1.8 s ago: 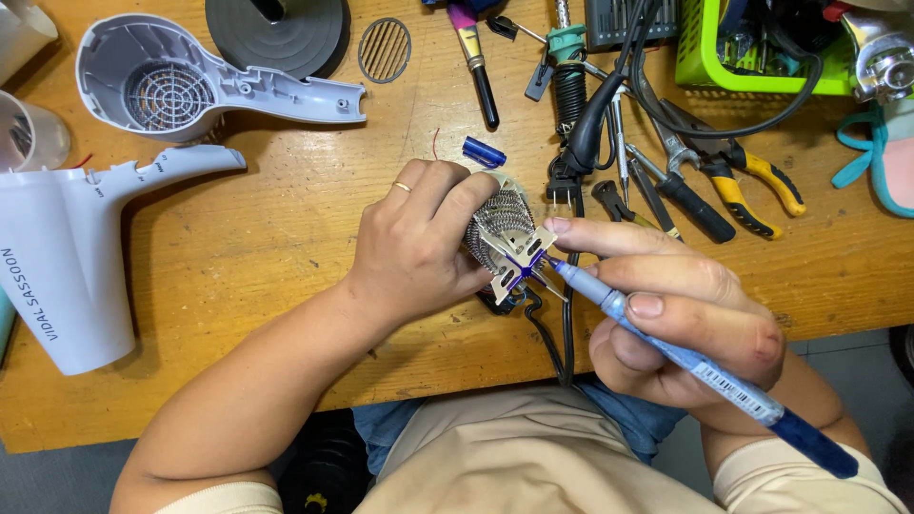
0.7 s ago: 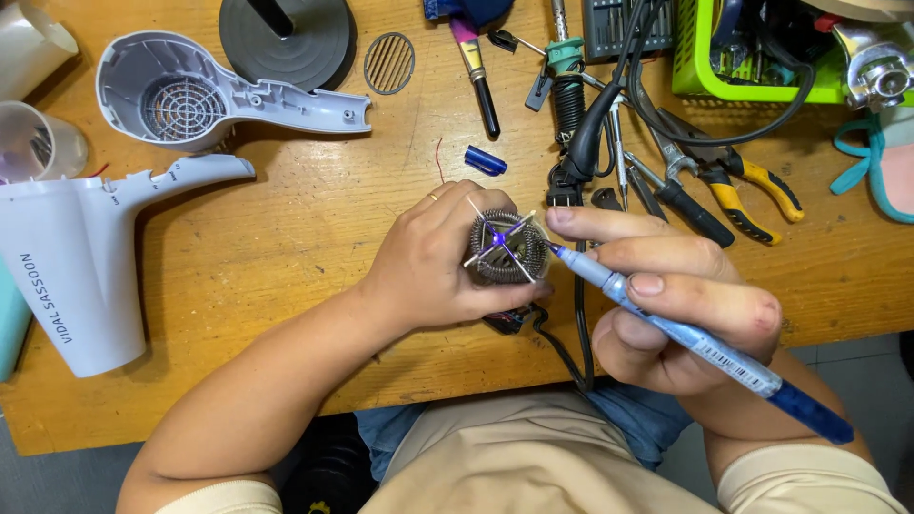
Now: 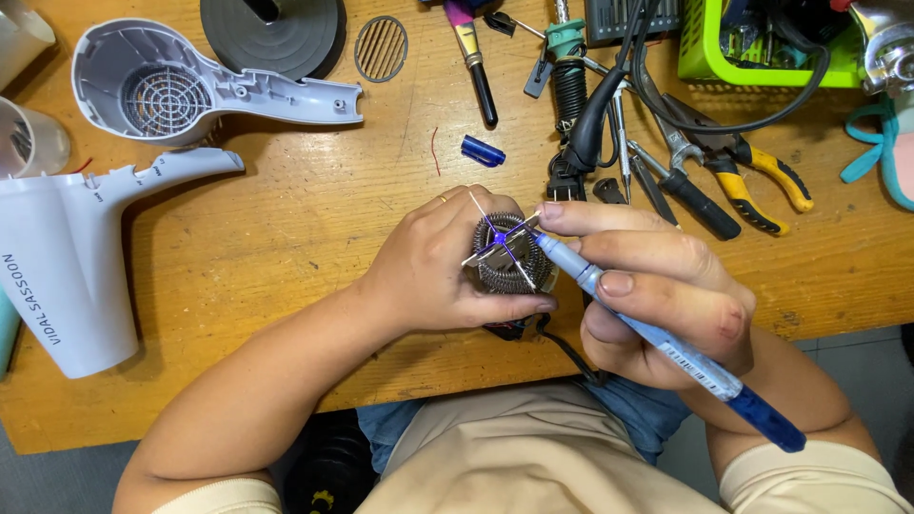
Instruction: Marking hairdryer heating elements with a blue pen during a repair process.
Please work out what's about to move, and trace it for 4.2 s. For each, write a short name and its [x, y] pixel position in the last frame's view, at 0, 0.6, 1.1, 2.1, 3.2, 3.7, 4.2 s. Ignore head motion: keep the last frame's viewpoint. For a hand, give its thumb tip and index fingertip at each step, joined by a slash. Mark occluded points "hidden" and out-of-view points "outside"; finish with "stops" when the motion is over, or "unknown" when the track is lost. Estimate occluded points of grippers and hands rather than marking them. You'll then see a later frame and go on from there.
blue marker pen: [663, 340] [651, 342] [645, 346] [651, 347] [651, 346] [649, 349] [670, 343]
right hand: [600, 319]/[615, 286] [591, 325]/[603, 294] [586, 333]/[596, 297] [591, 332]/[607, 302] [593, 333]/[610, 299] [590, 336]/[601, 301] [604, 319]/[617, 292]

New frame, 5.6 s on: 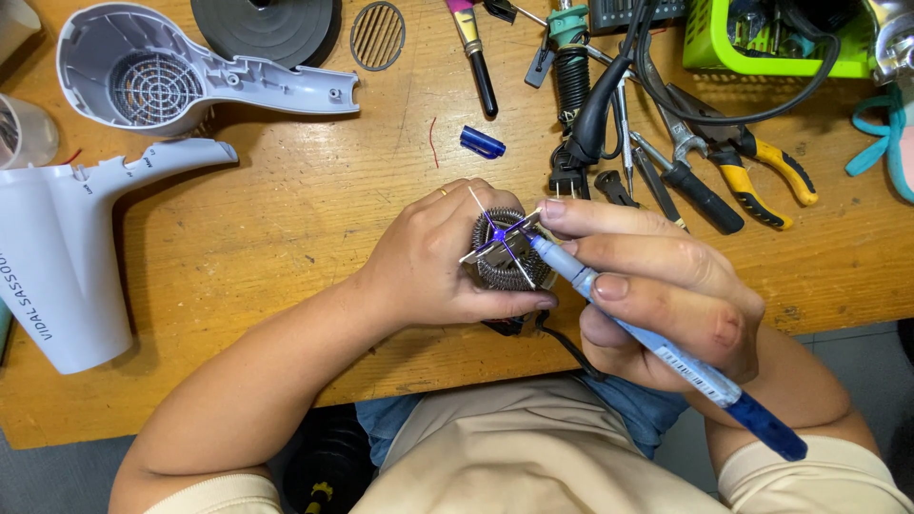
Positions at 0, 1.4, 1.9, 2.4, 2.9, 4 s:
hairdryer heating element assembly: [508, 251] [510, 249] [510, 251] [511, 251] [512, 250] [402, 147]
blue marker pen: [660, 344] [673, 343] [665, 344] [674, 344] [683, 352] [515, 135]
left hand: [547, 305]/[515, 215] [549, 305]/[517, 214] [548, 305]/[517, 212] [549, 304]/[518, 213] [551, 307]/[520, 214] [457, 191]/[370, 121]
right hand: [597, 324]/[611, 294] [607, 311]/[625, 287] [602, 322]/[622, 291] [610, 318]/[636, 288] [614, 335]/[632, 296] [499, 154]/[505, 139]

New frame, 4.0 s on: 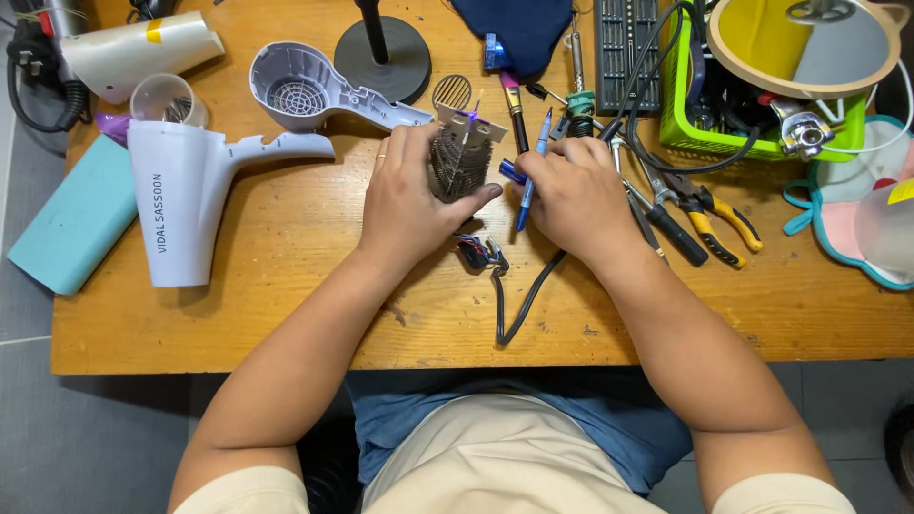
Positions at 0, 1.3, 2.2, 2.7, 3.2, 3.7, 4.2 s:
hairdryer heating element assembly: [460, 157] [478, 155] [459, 134] [454, 132] [456, 141] [461, 138] [418, 122]
blue marker pen: [534, 171] [727, 114] [594, 206] [580, 216] [601, 168] [665, 175] [540, 295]
black power cord with switch block: [503, 321] [503, 321] [503, 321] [503, 321] [546, 281] [515, 298] [530, 239]
left hand: [492, 196]/[443, 135] [477, 229]/[460, 136] [450, 196]/[473, 164] [450, 191]/[465, 159] [447, 199]/[460, 182] [423, 170]/[478, 198] [383, 144]/[452, 156]
right hand: [521, 184]/[527, 172] [703, 92]/[712, 80] [573, 211]/[568, 186] [517, 248]/[561, 194] [554, 209]/[594, 141] [605, 212]/[654, 137] [479, 343]/[491, 316]

